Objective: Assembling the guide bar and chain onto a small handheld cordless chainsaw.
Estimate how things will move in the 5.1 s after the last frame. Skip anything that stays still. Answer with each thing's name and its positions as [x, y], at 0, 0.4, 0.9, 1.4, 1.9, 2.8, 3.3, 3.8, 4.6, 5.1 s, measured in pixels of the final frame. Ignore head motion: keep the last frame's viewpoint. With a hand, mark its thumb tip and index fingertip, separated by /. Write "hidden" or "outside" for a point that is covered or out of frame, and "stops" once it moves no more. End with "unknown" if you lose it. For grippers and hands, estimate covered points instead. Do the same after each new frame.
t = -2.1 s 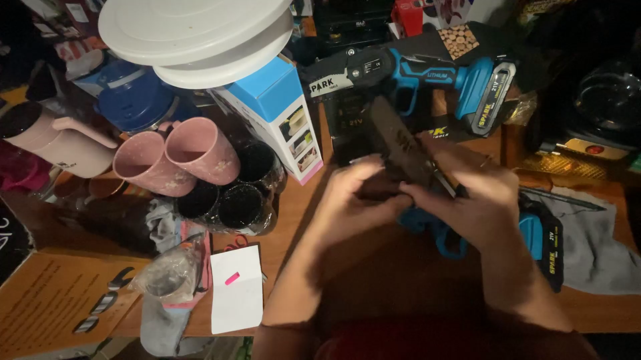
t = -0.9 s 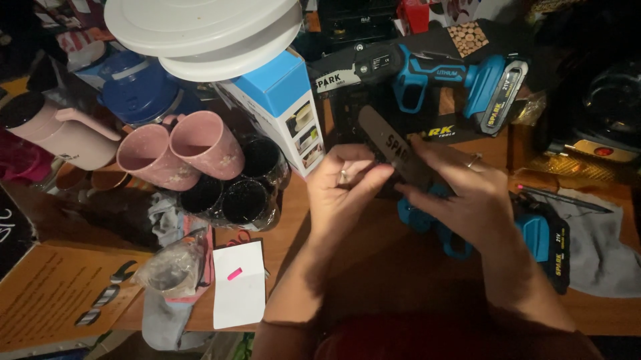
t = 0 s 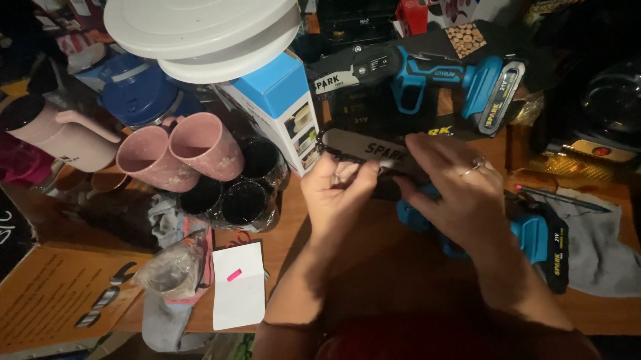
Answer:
SPARK guide bar with saw chain: [381, 152] [377, 150] [377, 146] [388, 151] [387, 150] [393, 152] [387, 154] [425, 178] [436, 174] [466, 158]
left hand: [371, 168]/[353, 181] [368, 166]/[360, 166] [370, 164]/[359, 168] [381, 166]/[370, 169] [379, 165]/[361, 179] [387, 170]/[364, 182] [380, 175]/[374, 167] [417, 187]/[408, 170] [421, 185]/[415, 167] [429, 190]/[429, 180]
right hand: [404, 177]/[414, 136] [412, 178]/[410, 133] [395, 187]/[410, 130] [399, 177]/[413, 131] [397, 175]/[415, 133] [409, 183]/[418, 133] [403, 180]/[422, 132] [431, 174]/[433, 168] [433, 160]/[454, 170] [484, 150]/[490, 137]

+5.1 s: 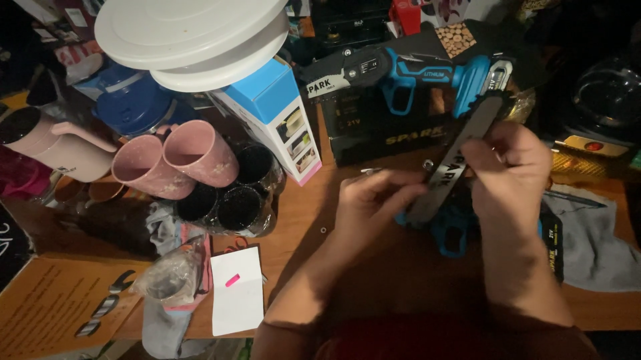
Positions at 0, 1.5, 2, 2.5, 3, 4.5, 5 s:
SPARK guide bar with saw chain: [457, 160] [504, 141] [514, 138] [519, 137] [523, 135] [420, 76] [414, 72]
left hand: [420, 192]/[420, 183] [426, 199]/[432, 180] [425, 204]/[439, 178] [422, 193]/[434, 175] [426, 204]/[437, 176] [399, 172]/[388, 152] [390, 172]/[378, 151]
right hand: [475, 151]/[481, 138] [531, 124]/[543, 119] [542, 123]/[555, 114] [552, 124]/[571, 111] [554, 122]/[573, 111] [425, 149]/[438, 126] [420, 149]/[434, 129]

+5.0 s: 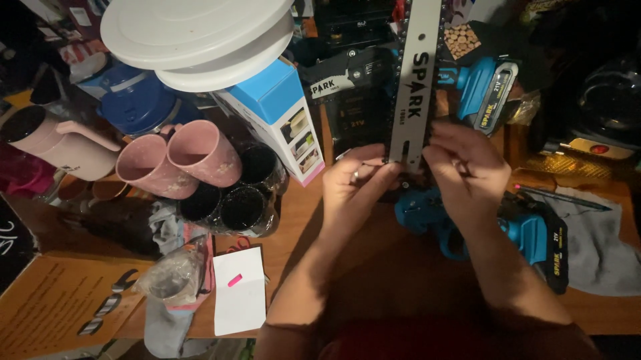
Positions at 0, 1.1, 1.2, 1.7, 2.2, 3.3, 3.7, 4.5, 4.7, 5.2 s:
SPARK guide bar with saw chain: [419, 72] [406, 69] [413, 71] [417, 76] [405, 82] [412, 77] [401, 80] [445, 92] [441, 92] [433, 86]
left hand: [392, 171]/[381, 150] [385, 163]/[370, 143] [384, 164]/[370, 144] [385, 163]/[371, 144] [397, 168]/[382, 154] [386, 171]/[375, 157] [390, 171]/[380, 159] [422, 179]/[409, 165] [423, 180]/[411, 163] [413, 176]/[403, 167]
right hand: [423, 148]/[437, 128] [415, 158]/[418, 145] [416, 166]/[425, 149] [414, 167]/[422, 161] [414, 164]/[423, 161] [412, 167]/[443, 116] [417, 175]/[430, 124] [440, 154]/[467, 113] [440, 160]/[464, 117] [432, 164]/[451, 118]

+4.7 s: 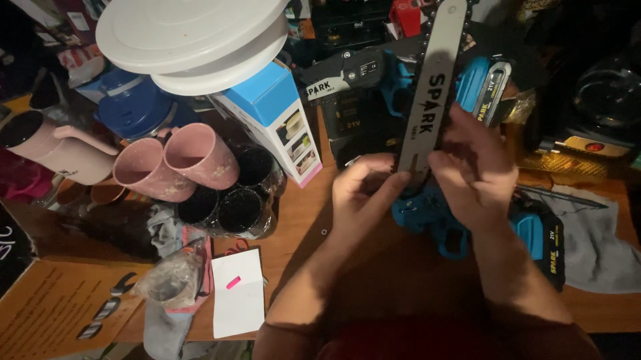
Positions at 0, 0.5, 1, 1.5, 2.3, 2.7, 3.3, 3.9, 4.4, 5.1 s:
SPARK guide bar with saw chain: [434, 92] [426, 86] [412, 84] [417, 80] [415, 81] [416, 87] [416, 86] [420, 91] [429, 88] [408, 84]
left hand: [418, 180]/[406, 163] [408, 176]/[398, 167] [400, 173]/[386, 161] [407, 176]/[392, 165] [412, 177]/[393, 171] [411, 178]/[396, 169] [406, 178]/[394, 166] [409, 181]/[391, 170] [398, 185]/[394, 172] [393, 183]/[385, 164]
right hand: [435, 160]/[458, 116] [427, 164]/[444, 118] [425, 158]/[431, 129] [429, 163]/[446, 121] [454, 171]/[435, 134] [440, 171]/[440, 119] [434, 172]/[435, 129] [429, 171]/[439, 122] [436, 171]/[447, 133] [433, 185]/[432, 146]

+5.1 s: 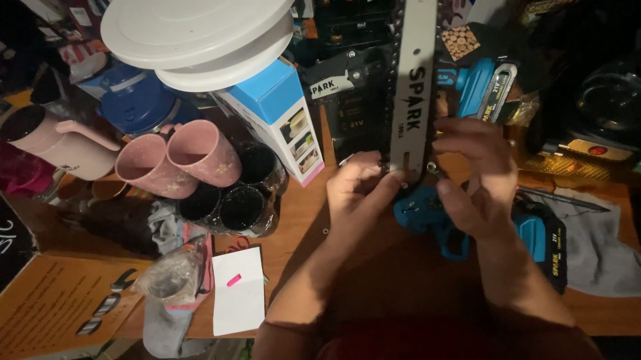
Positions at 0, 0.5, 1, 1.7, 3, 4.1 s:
SPARK guide bar with saw chain: [414, 83] [416, 79] [452, 103] [409, 86] [486, 110] [435, 118]
left hand: [397, 182]/[389, 163] [399, 182]/[391, 173] [409, 188]/[404, 169] [393, 182]/[386, 169] [407, 182]/[406, 167] [405, 184]/[402, 168]
right hand: [438, 185]/[437, 146] [445, 172]/[447, 162] [457, 160]/[471, 130] [444, 167]/[446, 147] [451, 163]/[462, 145] [428, 173]/[474, 121]

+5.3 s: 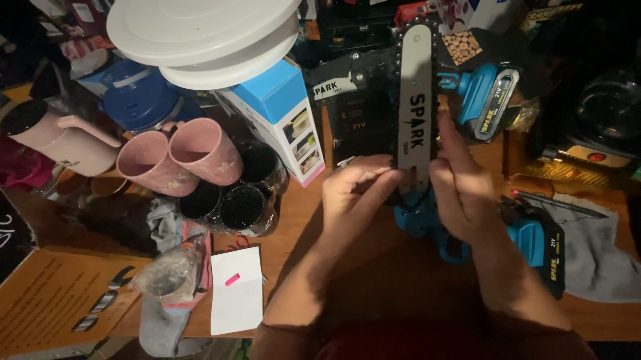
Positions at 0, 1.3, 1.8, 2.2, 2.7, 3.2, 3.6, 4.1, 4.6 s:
SPARK guide bar with saw chain: [416, 110] [395, 101] [404, 106] [415, 107] [405, 111] [411, 123] [413, 156] [395, 184] [405, 189]
left hand: [404, 182]/[396, 172] [382, 172]/[376, 170] [388, 173]/[382, 172] [391, 183]/[390, 168] [393, 179]/[389, 164] [405, 184]/[402, 174] [416, 202]/[408, 198] [414, 213]/[390, 217] [388, 215]/[358, 149]
right hand: [438, 164]/[444, 115] [401, 200]/[426, 124] [413, 190]/[433, 123] [414, 186]/[438, 128] [414, 202]/[430, 130] [403, 190]/[439, 137] [420, 208]/[436, 159] [426, 221]/[420, 180] [427, 226]/[427, 182]

